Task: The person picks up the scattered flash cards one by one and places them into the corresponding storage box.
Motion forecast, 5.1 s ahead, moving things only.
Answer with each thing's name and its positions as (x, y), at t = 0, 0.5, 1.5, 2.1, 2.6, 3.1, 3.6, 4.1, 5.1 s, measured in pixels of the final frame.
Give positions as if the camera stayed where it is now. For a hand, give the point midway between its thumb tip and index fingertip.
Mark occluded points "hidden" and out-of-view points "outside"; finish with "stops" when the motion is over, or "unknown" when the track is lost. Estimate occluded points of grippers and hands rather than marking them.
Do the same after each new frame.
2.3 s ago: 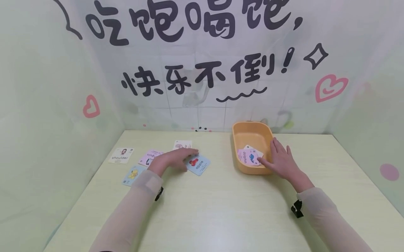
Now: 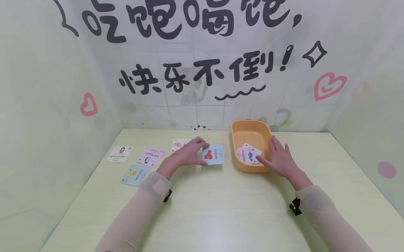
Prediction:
blue apple flash card: (213, 155) (220, 154) (234, 150) (241, 145) (245, 146) (248, 147) (250, 148) (251, 156) (250, 157)
left hand: (203, 155) (210, 154) (224, 150) (231, 146) (235, 147) (237, 148) (239, 148) stops

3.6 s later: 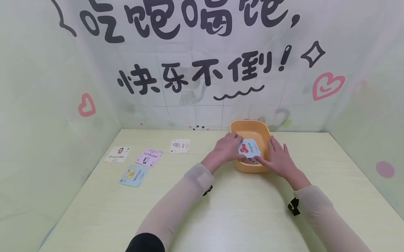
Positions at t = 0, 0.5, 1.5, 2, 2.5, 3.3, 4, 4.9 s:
blue apple flash card: (249, 148) (250, 156) stops
left hand: (238, 148) (240, 149) (239, 147) (234, 147) (224, 150) (200, 153) (178, 157) (147, 154)

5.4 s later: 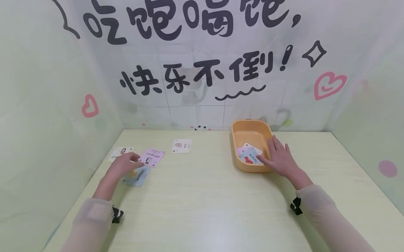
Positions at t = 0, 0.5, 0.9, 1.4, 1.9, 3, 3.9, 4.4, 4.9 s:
blue lemon flash card: (137, 176) (138, 176) (139, 175) (138, 175) (140, 172) (151, 165) (166, 162) (173, 159) (184, 156)
left hand: (136, 161) (131, 174) (131, 174) (131, 175) (131, 169) (139, 160) (154, 156) (162, 154) (173, 151)

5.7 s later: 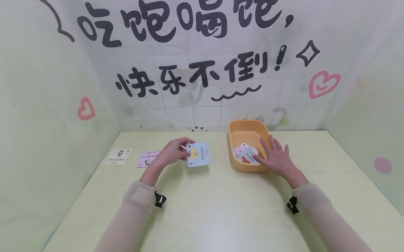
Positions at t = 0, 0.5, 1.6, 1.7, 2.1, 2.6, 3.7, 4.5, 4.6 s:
blue lemon flash card: (198, 154) (204, 152) (218, 148) (219, 148) (224, 146) (232, 145) (238, 153) (245, 155) (245, 155)
left hand: (187, 149) (193, 147) (207, 143) (208, 143) (213, 141) (221, 138) (229, 145) (230, 152) (229, 152)

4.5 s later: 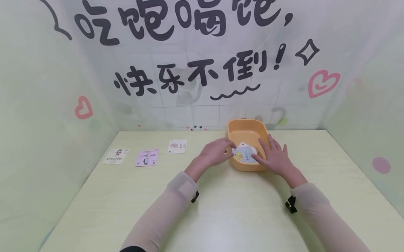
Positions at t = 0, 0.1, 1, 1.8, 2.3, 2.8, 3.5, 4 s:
left hand: (229, 152) (228, 151) (212, 151) (195, 150) (182, 150) (168, 150) (141, 149) (121, 146)

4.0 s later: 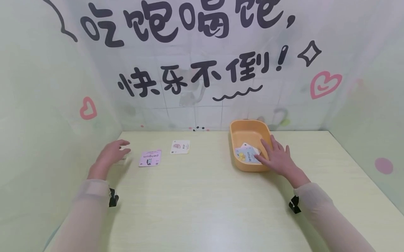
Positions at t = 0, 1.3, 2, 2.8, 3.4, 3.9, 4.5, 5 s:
white shoulder flash card: (121, 159) (124, 156) (128, 158) (130, 155) (127, 154) (127, 151) (132, 146) (141, 141)
left hand: (124, 147) (115, 159) (117, 161) (115, 159) (114, 158) (115, 155) (120, 149) (129, 143)

